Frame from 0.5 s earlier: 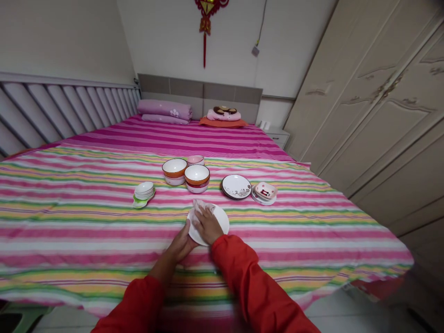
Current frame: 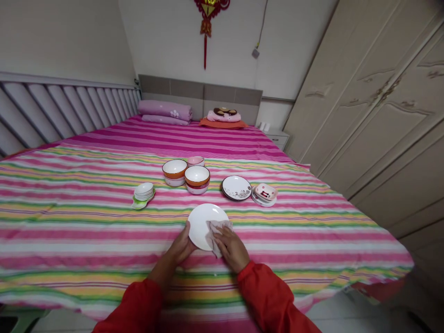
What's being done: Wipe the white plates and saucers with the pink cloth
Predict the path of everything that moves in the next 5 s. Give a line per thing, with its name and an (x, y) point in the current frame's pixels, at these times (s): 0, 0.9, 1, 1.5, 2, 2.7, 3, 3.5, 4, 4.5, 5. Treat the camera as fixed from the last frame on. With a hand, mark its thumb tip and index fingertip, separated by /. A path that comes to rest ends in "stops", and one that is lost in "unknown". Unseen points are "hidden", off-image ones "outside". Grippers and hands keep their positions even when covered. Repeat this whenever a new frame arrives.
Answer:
pale pink cloth: (219, 234) (211, 239) (217, 230) (197, 227) (219, 221) (219, 212) (220, 233) (207, 214) (209, 236) (209, 216) (203, 237)
right hand: (216, 239)/(209, 234) (210, 246)/(203, 242) (214, 236)/(209, 231) (194, 238)/(188, 229) (213, 230)/(207, 221) (217, 217)/(213, 207) (216, 242)/(212, 229) (200, 225)/(199, 212) (205, 250)/(200, 236) (203, 226)/(202, 213) (201, 250)/(195, 238)

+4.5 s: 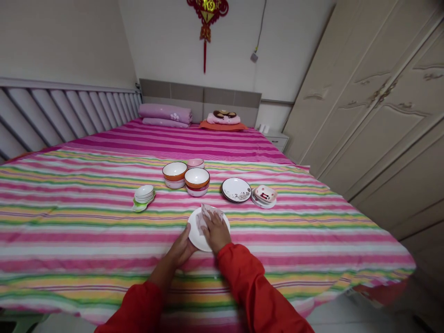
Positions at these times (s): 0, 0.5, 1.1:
pale pink cloth: (209, 217) (203, 239) (217, 223)
right hand: (203, 228)/(202, 215) (200, 252)/(195, 240) (212, 232)/(210, 220)

